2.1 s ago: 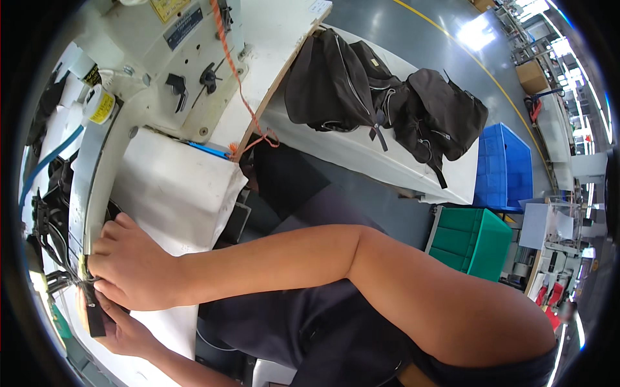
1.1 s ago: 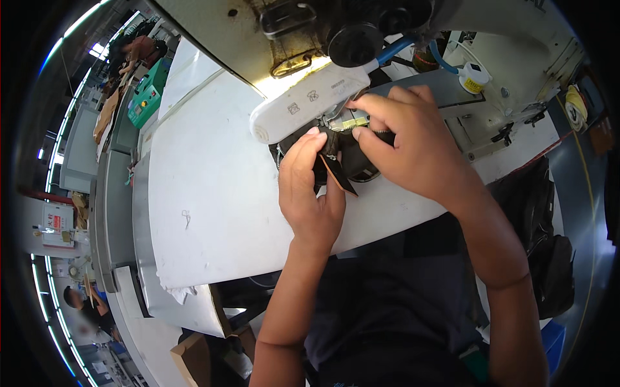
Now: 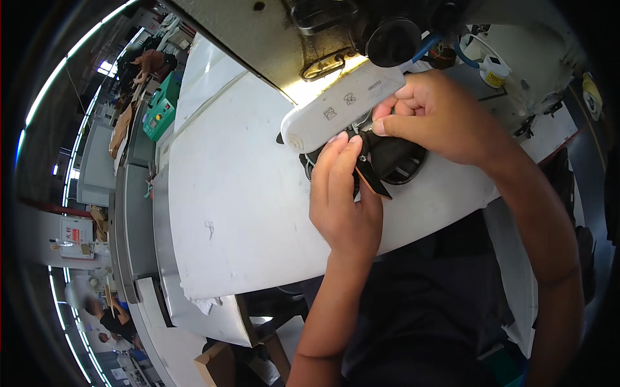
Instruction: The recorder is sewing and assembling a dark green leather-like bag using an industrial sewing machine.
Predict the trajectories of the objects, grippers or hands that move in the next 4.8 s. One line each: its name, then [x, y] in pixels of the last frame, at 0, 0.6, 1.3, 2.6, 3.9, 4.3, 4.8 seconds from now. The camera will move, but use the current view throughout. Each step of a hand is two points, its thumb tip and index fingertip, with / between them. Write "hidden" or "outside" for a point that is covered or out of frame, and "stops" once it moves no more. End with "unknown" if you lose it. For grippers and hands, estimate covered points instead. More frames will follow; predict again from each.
dark green zippered bag: [380, 157] [370, 147] [372, 151] [369, 152] [369, 146] [371, 146] [375, 146]
left hand: [361, 162]/[355, 138] [379, 166]/[361, 143] [376, 163]/[357, 138] [341, 134]/[336, 124] [333, 125]/[333, 117] [334, 120]/[339, 110] [339, 125]/[341, 114]
right hand: [385, 125]/[390, 126] [384, 117]/[412, 125] [382, 116]/[400, 123] [382, 142]/[397, 144] [377, 124]/[411, 129] [379, 125]/[407, 127] [381, 121]/[406, 123]

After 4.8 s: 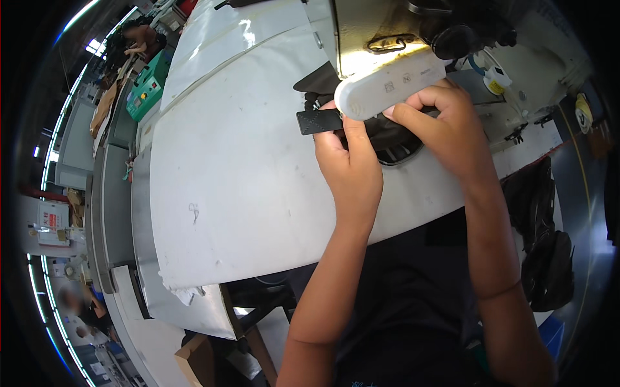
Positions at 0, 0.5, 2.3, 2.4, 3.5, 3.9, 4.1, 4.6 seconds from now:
dark green zippered bag: [384, 134] [380, 135] [371, 130] [372, 131] [372, 131] [363, 126] [364, 127] [354, 135]
left hand: [351, 110]/[350, 100] [356, 119]/[338, 99] [339, 113]/[335, 102] [339, 113]/[336, 101] [331, 111]/[338, 104] [331, 95]/[342, 85] [329, 100]/[338, 90] [328, 102]/[335, 88]
right hand: [394, 110]/[415, 115] [386, 109]/[405, 119] [385, 110]/[405, 119] [385, 109]/[408, 119] [385, 119]/[406, 127] [383, 147]/[393, 139] [380, 145]/[383, 130] [366, 143]/[358, 143]

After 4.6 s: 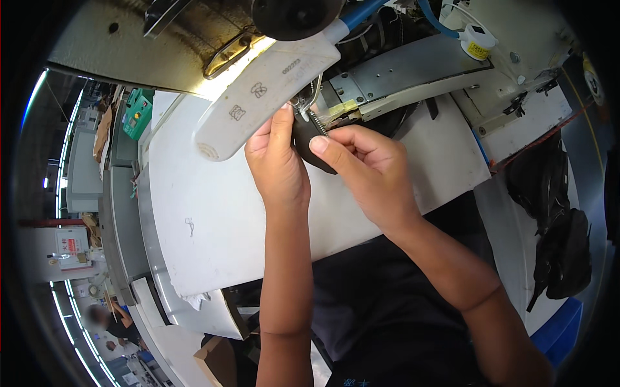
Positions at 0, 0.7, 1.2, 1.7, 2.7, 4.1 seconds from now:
dark green zippered bag: [310, 135] [318, 151] [319, 152] [319, 148] [318, 141] [314, 115]
left hand: [277, 105]/[286, 87] [300, 119]/[294, 94] [300, 118]/[293, 87] [301, 131]/[296, 109] [305, 117]/[306, 80] [294, 140]/[296, 134]
right hand: [319, 144]/[315, 144] [320, 135]/[314, 141] [321, 135]/[315, 143] [305, 128]/[336, 164] [328, 156]/[331, 151] [336, 149]/[345, 130]

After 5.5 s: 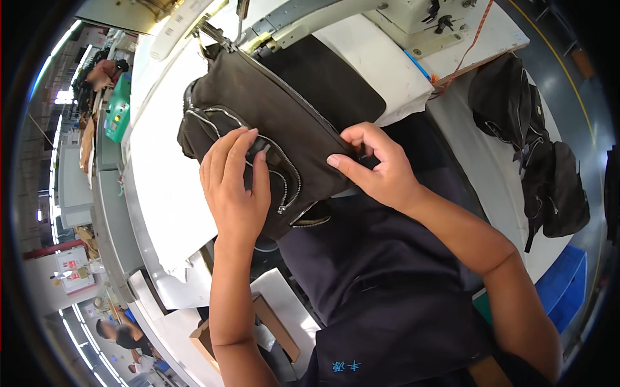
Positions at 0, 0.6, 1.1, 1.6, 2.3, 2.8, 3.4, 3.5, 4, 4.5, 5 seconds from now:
dark green zippered bag: [279, 131] [297, 139] [295, 135] [299, 116] [288, 129] [286, 149] [286, 149] [290, 149] [277, 146] [266, 116] [258, 119]
left hand: [256, 154]/[253, 129] [274, 120]/[287, 93] [268, 121]/[280, 99] [266, 114]/[264, 109] [271, 115]/[275, 103] [288, 102]/[283, 101] [287, 100]/[288, 95] [288, 98]/[295, 88] [285, 98]/[294, 79] [252, 123]/[249, 143] [207, 137]/[216, 151]
right hand: [333, 161]/[343, 141] [310, 116]/[304, 114] [303, 118]/[294, 113] [300, 133]/[295, 121] [307, 129]/[302, 121] [307, 116]/[300, 111] [304, 122]/[305, 116] [305, 119]/[306, 120] [291, 119]/[304, 126] [294, 122]/[312, 140] [277, 122]/[291, 144]

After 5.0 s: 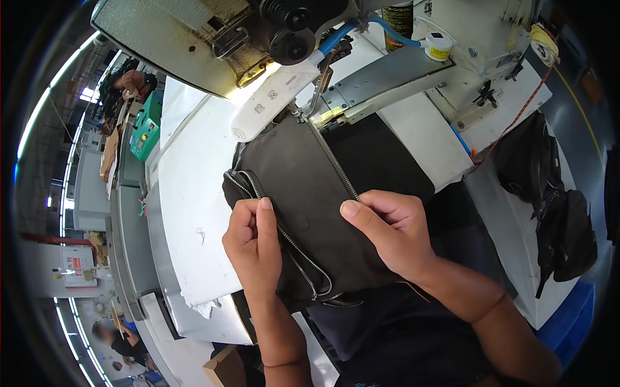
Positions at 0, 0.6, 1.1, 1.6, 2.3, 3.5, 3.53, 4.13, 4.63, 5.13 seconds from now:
dark green zippered bag: [320, 193] [314, 192] [312, 186] [307, 184] [306, 180] [311, 161] [310, 164] [312, 176] [321, 183] [318, 181]
left hand: [262, 201]/[270, 216] [266, 193]/[273, 207] [257, 173]/[264, 185] [246, 149]/[254, 158] [246, 141]/[255, 154] [308, 205]/[298, 184] [320, 212]/[312, 190] [369, 233]/[362, 216] [370, 223]/[373, 237] [371, 232]/[369, 241]

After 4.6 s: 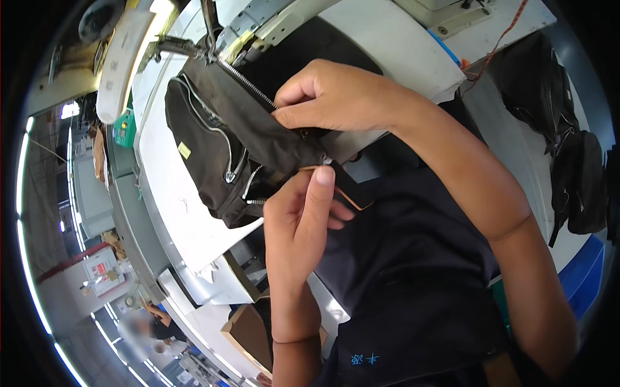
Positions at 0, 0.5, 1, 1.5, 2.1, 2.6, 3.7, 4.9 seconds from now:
dark green zippered bag: [257, 126] [257, 124] [275, 123] [270, 118] [260, 121] [259, 118] [255, 122] [253, 117]
left hand: [321, 164]/[340, 179] [333, 173]/[338, 183] [301, 155]/[273, 96] [315, 183]/[293, 182] [333, 174]/[326, 190] [333, 173]/[331, 180] [336, 174]/[334, 184] [261, 181]/[247, 157]
right hand: [280, 122]/[299, 129] [273, 135]/[298, 132] [273, 131]/[300, 125] [286, 129]/[303, 131] [300, 128]/[282, 120] [291, 152]/[296, 125] [295, 148]/[295, 127] [292, 155]/[299, 139]

